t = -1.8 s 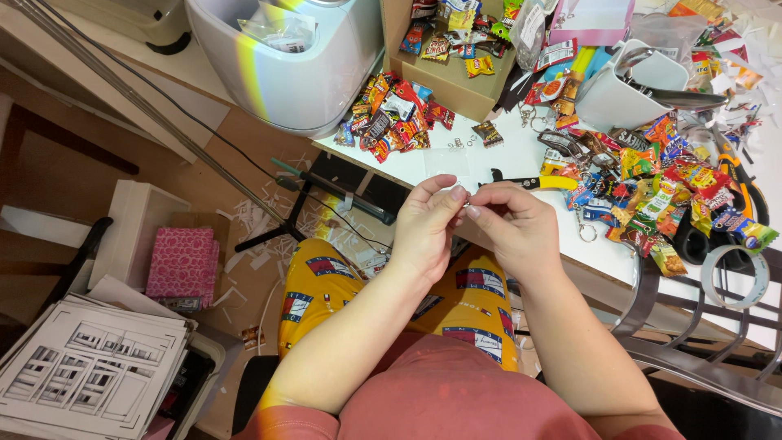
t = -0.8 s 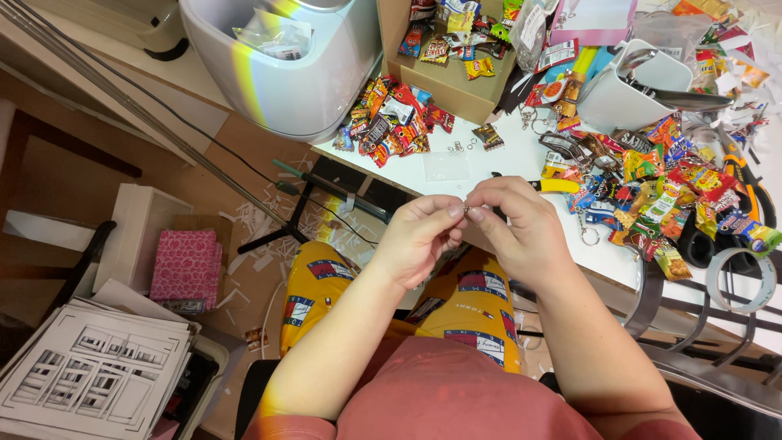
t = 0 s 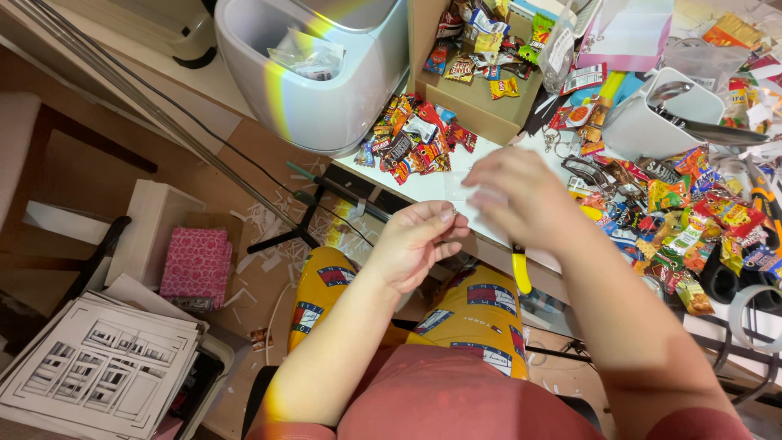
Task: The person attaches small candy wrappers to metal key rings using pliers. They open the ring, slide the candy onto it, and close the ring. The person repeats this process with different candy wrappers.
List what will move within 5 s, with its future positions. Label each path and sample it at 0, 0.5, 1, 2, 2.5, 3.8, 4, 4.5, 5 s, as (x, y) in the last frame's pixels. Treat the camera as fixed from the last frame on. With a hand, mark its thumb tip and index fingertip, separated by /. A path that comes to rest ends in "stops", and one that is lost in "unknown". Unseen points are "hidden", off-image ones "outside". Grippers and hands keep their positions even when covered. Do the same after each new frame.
small metal key ring with chain: (456, 215) (439, 213) (439, 212) (490, 256) (489, 258) (480, 258) (474, 250) (480, 256) (482, 266)
brown and yellow mini candy wrapper: (459, 70) (459, 70) (472, 65) (520, 253) (525, 267) (517, 269) (533, 263) (521, 273) (516, 269)
left hand: (452, 214)/(458, 213) (436, 217)/(439, 213) (438, 216)/(440, 213) (489, 259)/(490, 252) (486, 254)/(485, 248) (477, 257)/(477, 248) (469, 253)/(466, 244) (472, 254)/(472, 245) (477, 266)/(475, 256)
right hand: (471, 195)/(464, 182) (504, 93)/(468, 94) (502, 111)/(484, 79) (510, 262)/(508, 234) (519, 270)/(518, 242) (511, 275)/(515, 250) (523, 267)/(531, 237) (509, 276)/(506, 277) (516, 275)/(521, 255)

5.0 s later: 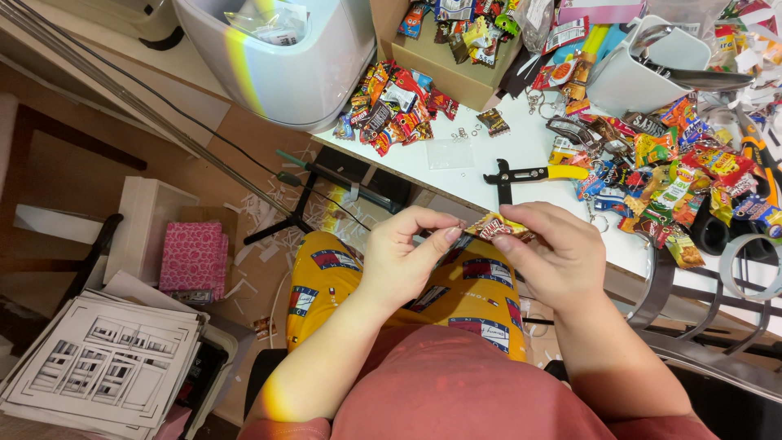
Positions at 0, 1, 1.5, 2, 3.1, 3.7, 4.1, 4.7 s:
small metal key ring with chain: (463, 229) (464, 239) (468, 248) (461, 239) (462, 248) stops
brown and yellow mini candy wrapper: (494, 226) (496, 229) (493, 236) (492, 234) (490, 238) (488, 239) (487, 241) (491, 247)
left hand: (458, 229)/(456, 219) (461, 237)/(461, 231) (463, 248)/(463, 248) (456, 235)/(460, 231) (458, 243)/(459, 244) (461, 247)/(464, 250) (462, 258)/(464, 256) (461, 256)/(462, 252)
right hand: (499, 236)/(502, 215) (498, 241)/(500, 217) (490, 248)/(489, 224) (495, 243)/(495, 221) (485, 236)/(483, 222) (486, 236)/(481, 223) (484, 247)/(483, 229) (488, 260)/(487, 235)

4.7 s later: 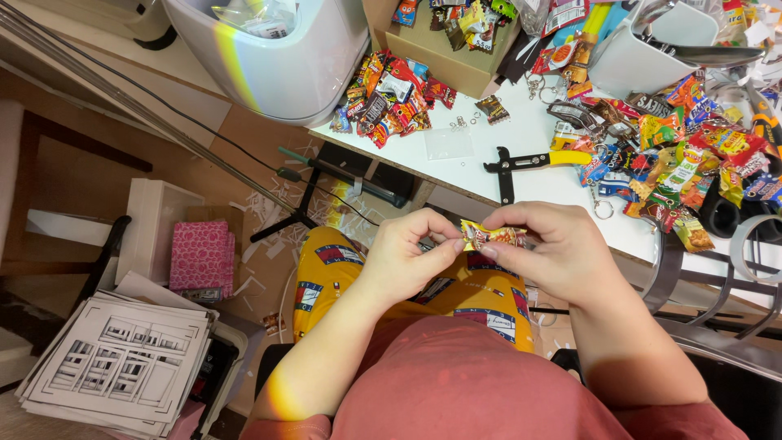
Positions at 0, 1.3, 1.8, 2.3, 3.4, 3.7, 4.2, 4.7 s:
small metal key ring with chain: (462, 241) (446, 224) (455, 228) (454, 237) (427, 234) stops
brown and yellow mini candy wrapper: (491, 236) (476, 239) (470, 234) (475, 233) (456, 243) (459, 242) (456, 242) (450, 241)
left hand: (461, 245)/(462, 241) (443, 222)/(443, 209) (450, 223)/(446, 205) (449, 236)/(448, 216) (423, 234)/(424, 233) (423, 234)/(423, 236) (424, 233)/(424, 235) (416, 234)/(417, 231)
right hand: (488, 249)/(487, 223) (477, 260)/(459, 256) (472, 231)/(468, 224) (460, 234)/(461, 237) (460, 235)/(460, 228) (463, 232)/(465, 226) (457, 232)/(458, 225) (454, 231)/(454, 223)

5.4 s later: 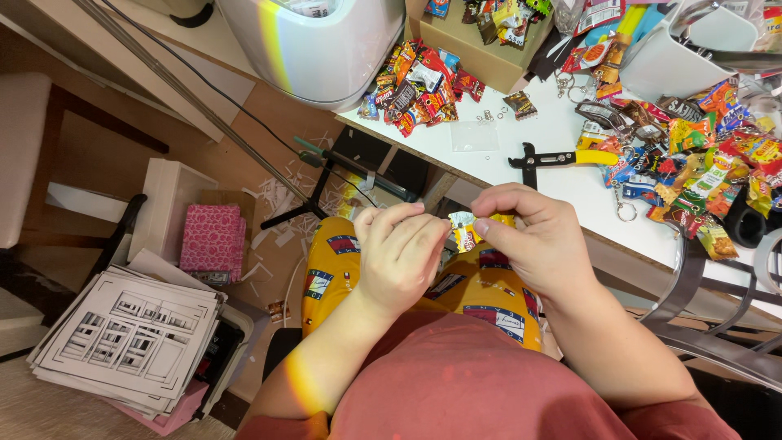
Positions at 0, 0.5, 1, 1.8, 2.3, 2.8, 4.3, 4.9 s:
brown and yellow mini candy wrapper: (474, 230) (479, 233) (479, 217) (461, 224) (467, 220) (462, 241) (468, 251) (472, 247)
left hand: (442, 228)/(447, 224) (443, 226)/(445, 231) (460, 239)/(461, 243) (450, 229)/(458, 228) (470, 246)/(463, 229) (458, 231)/(462, 222) (456, 235)/(471, 230) (464, 236)/(474, 227)
right hand: (477, 222)/(478, 214) (478, 230)/(473, 222) (483, 229)/(482, 202) (470, 214)/(462, 205) (467, 224)/(466, 221) (467, 223)/(464, 222) (467, 235)/(463, 232) (481, 233)/(477, 234)

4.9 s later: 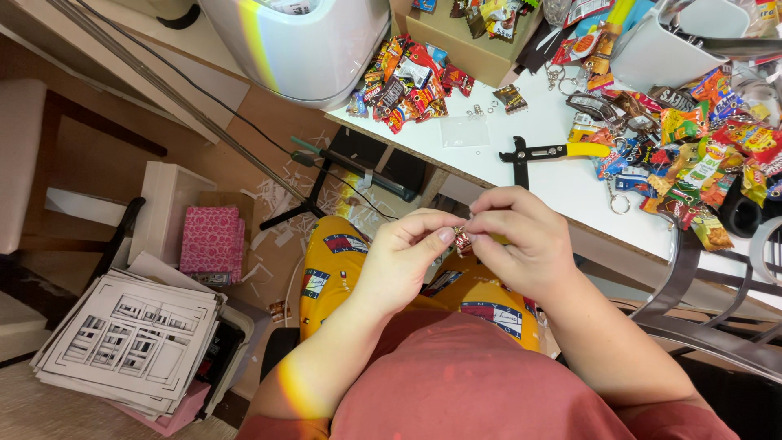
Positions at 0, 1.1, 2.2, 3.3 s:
small metal key ring with chain: (459, 230) (464, 236) (456, 252) (459, 247)
left hand: (455, 230)/(464, 220) (455, 234)/(461, 228) (448, 253)/(456, 254) (450, 242)/(455, 240)
right hand: (472, 226)/(468, 227) (465, 236)/(469, 235) (463, 250)/(467, 249) (468, 243)/(466, 234)

